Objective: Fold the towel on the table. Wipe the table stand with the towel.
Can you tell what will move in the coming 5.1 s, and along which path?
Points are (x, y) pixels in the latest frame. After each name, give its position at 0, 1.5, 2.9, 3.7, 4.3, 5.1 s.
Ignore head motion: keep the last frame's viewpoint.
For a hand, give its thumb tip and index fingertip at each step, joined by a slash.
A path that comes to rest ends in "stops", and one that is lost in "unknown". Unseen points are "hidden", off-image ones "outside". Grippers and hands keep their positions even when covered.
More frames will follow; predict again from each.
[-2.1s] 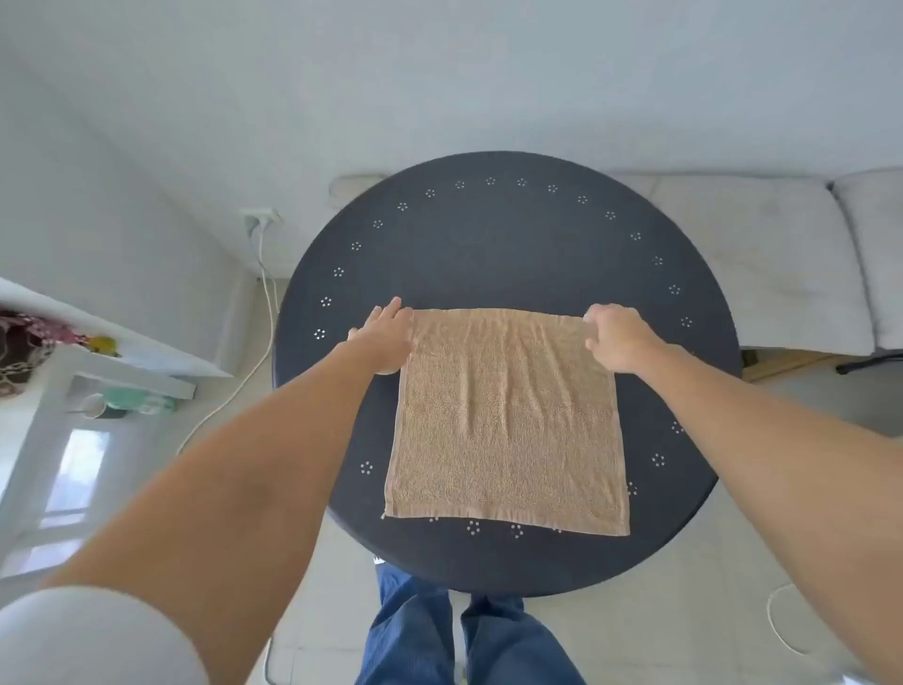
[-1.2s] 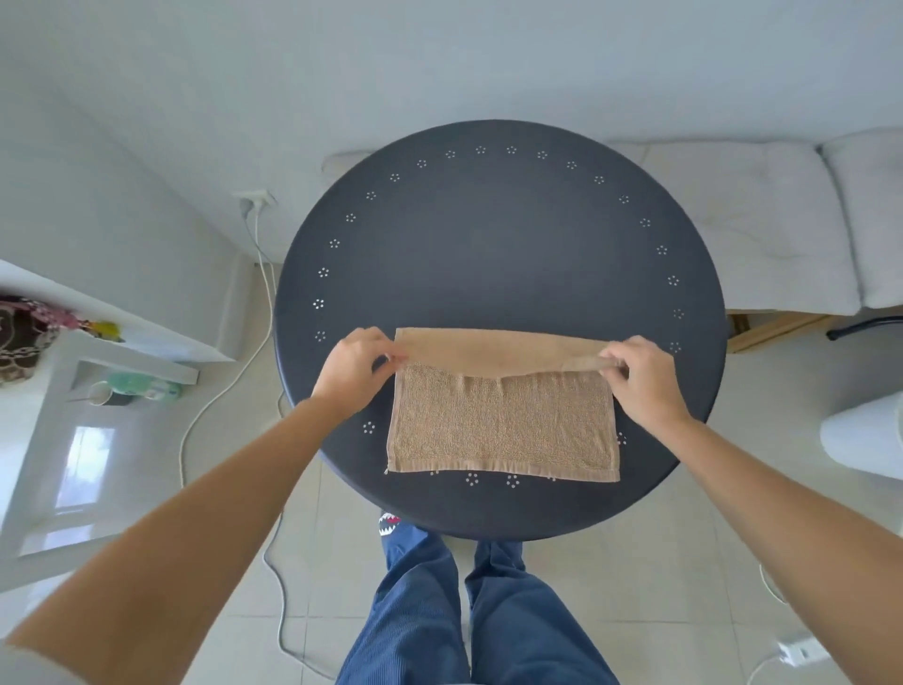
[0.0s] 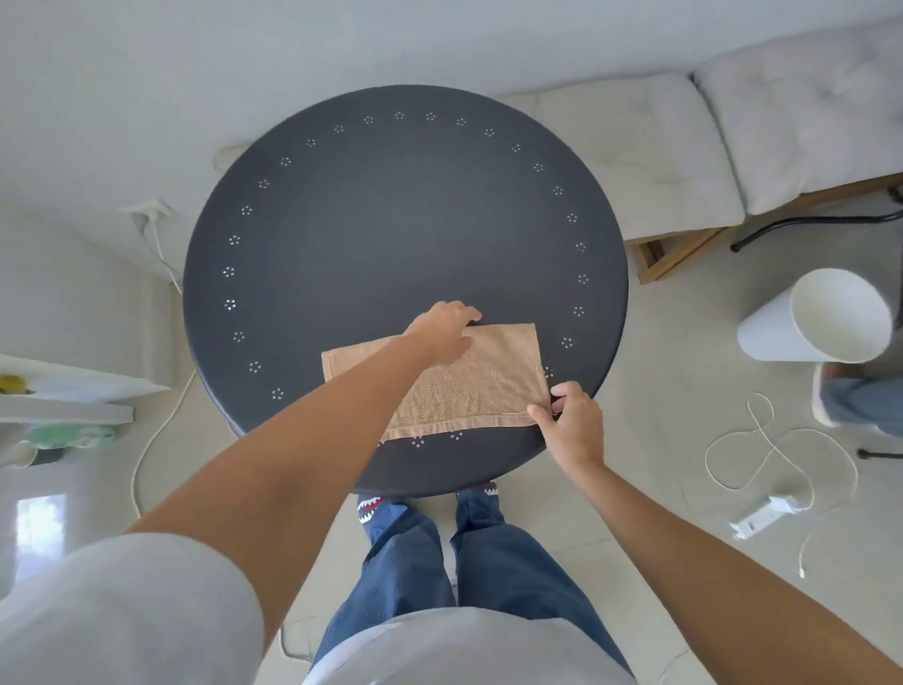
tan towel: (454, 384) (377, 388) (116, 535) (275, 478) (314, 466) (413, 473)
left hand: (466, 335)/(475, 315) (359, 372)/(311, 365) (45, 559)/(63, 549) (246, 493)/(251, 490) (280, 476)/(282, 475) (379, 467)/(392, 452)
right hand: (532, 406)/(550, 402) (412, 383)/(441, 360) (123, 479)/(137, 500) (274, 450)/(283, 458) (317, 441)/(318, 441) (417, 437)/(394, 445)

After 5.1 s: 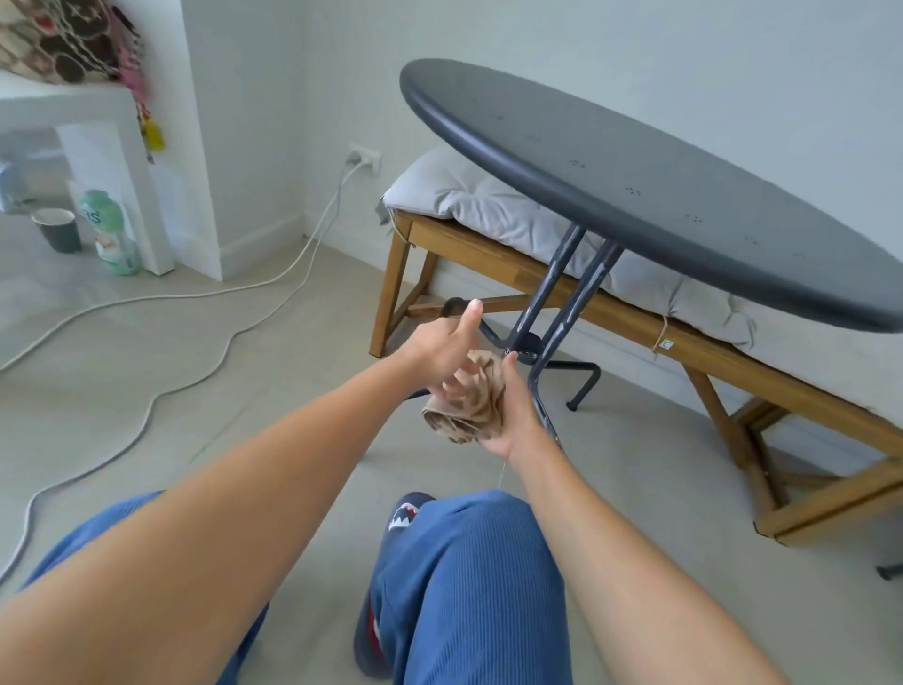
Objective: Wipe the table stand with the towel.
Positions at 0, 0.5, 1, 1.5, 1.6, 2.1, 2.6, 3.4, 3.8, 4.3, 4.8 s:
tan towel: (467, 403) (443, 377) (491, 336) (573, 209) (562, 235) (565, 205) (512, 320) (538, 258) (513, 316) (545, 245) (528, 276)
left hand: (474, 298)/(472, 339) (456, 325)/(450, 322) (439, 343)/(427, 343) (421, 387)/(402, 382) (422, 390)/(403, 381) (427, 392)/(406, 381) (427, 392)/(408, 381) (427, 396)/(408, 381) stops
right hand: (511, 354)/(461, 362) (446, 369)/(440, 371) (516, 310)/(494, 303) (580, 224)/(574, 198) (563, 250)/(559, 219) (569, 222)/(570, 181) (531, 332)/(502, 299) (550, 271)/(540, 238) (517, 330)/(508, 311) (551, 257)/(548, 235) (543, 290)/(526, 259)

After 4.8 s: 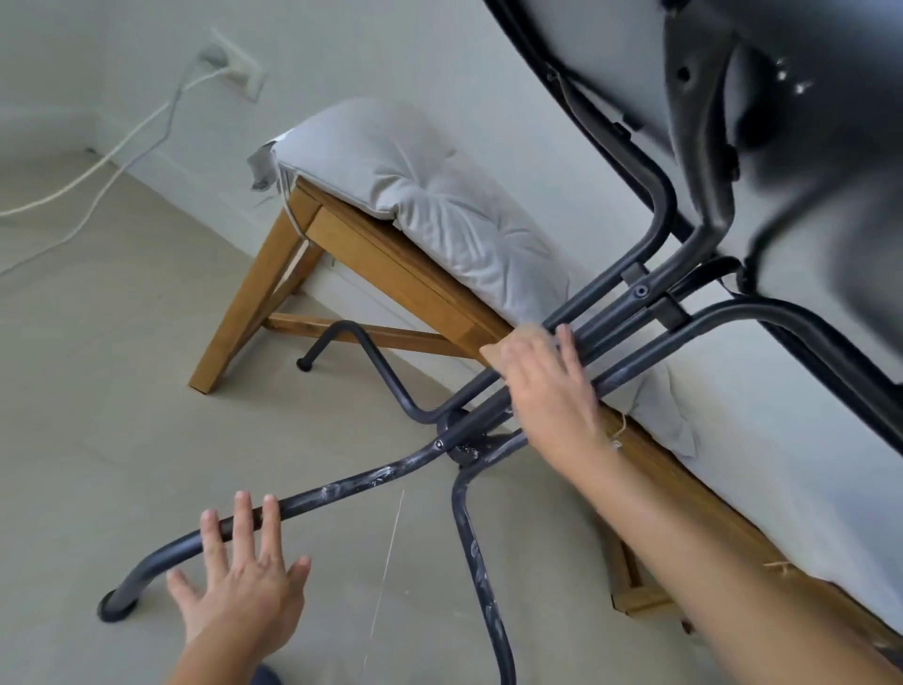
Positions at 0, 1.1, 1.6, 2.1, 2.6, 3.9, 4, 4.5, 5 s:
tan towel: (511, 356) (315, 478) (354, 484) (326, 494) (258, 521) (372, 482) (397, 468) (371, 474) (458, 414)
left hand: (304, 544)/(268, 493) (212, 578)/(168, 514) (231, 555)/(200, 508) (179, 595)/(133, 537) (91, 587)/(69, 503) (185, 632)/(176, 533) (186, 633)/(176, 534) (222, 602)/(219, 503) (240, 600)/(239, 499)
right hand: (530, 383)/(513, 330) (335, 451)/(321, 458) (345, 481)/(341, 466) (316, 492)/(310, 481) (237, 534)/(227, 505) (368, 493)/(358, 462) (416, 475)/(394, 448) (389, 510)/(357, 467) (456, 440)/(461, 427)

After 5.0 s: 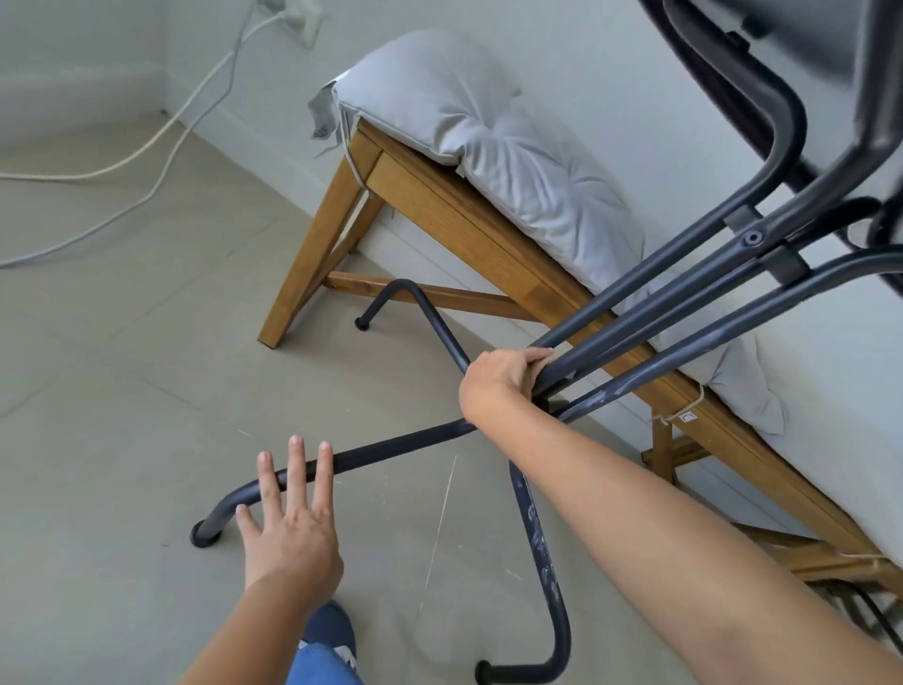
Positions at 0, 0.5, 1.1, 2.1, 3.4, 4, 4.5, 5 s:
tan towel: (519, 374) (496, 384) (515, 370) (491, 380) (725, 481) (752, 449) (739, 299) (680, 371)
left hand: (310, 536)/(307, 443) (306, 536)/(314, 440) (304, 537)/(318, 442) (305, 533)/(318, 439) (598, 389)/(568, 302) (791, 267)/(741, 254) (784, 238)/(716, 266) (717, 286)/(673, 270)
right hand: (516, 400)/(522, 387) (476, 383)/(487, 360) (481, 401)/(497, 382) (483, 428)/(471, 415) (747, 468)/(758, 452) (783, 431)/(802, 432) (715, 305)/(764, 311) (656, 370)/(691, 354)

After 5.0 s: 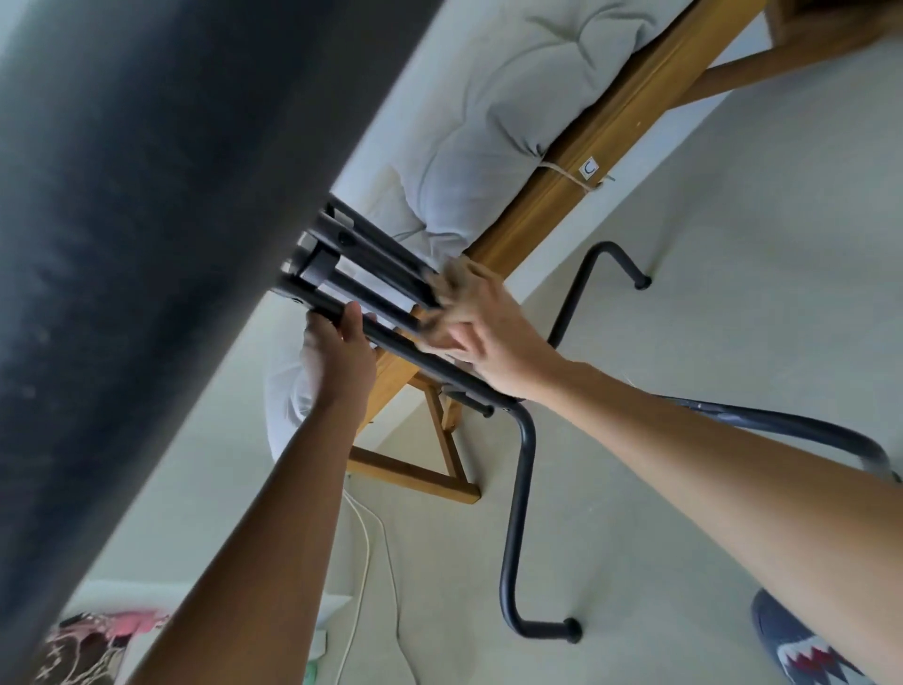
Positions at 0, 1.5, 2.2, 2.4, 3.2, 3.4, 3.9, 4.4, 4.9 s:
tan towel: (449, 299) (676, 398) (638, 405) (701, 410) (608, 378) (529, 349) (540, 351) (551, 365) (494, 331)
left hand: (352, 298)/(350, 317) (356, 304)/(349, 301) (358, 306)/(350, 305) (360, 305)/(352, 302) (363, 307)/(349, 300) stops
right hand: (438, 333)/(431, 289) (710, 426)/(709, 404) (636, 423)/(639, 393) (698, 425)/(728, 404) (600, 341)/(599, 345) (502, 318)/(498, 331) (520, 334)/(535, 330) (506, 338)/(513, 347) (475, 342)/(491, 336)

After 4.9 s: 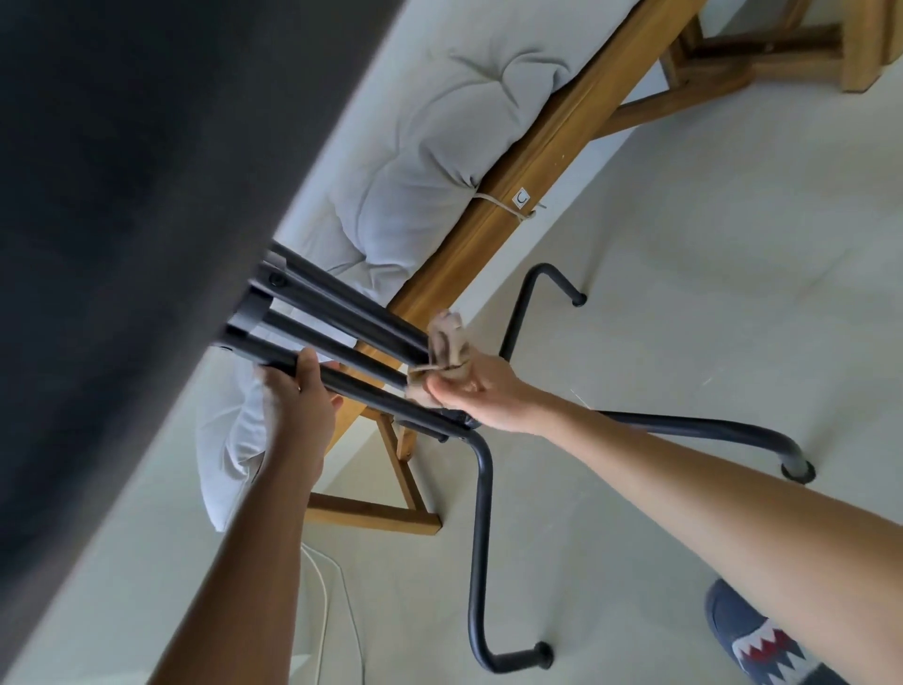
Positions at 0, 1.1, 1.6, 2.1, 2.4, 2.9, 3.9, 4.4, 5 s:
tan towel: (442, 362) (437, 409) (436, 399) (440, 394) (471, 420) (413, 398) (462, 408) (470, 349) (531, 391)
right hand: (423, 376)/(439, 366) (436, 415)/(449, 386) (471, 452)/(448, 401) (462, 417)/(436, 383) (512, 478)/(481, 435) (446, 428)/(419, 379) (475, 423)/(461, 398) (455, 342)/(450, 333) (555, 431)/(558, 401)

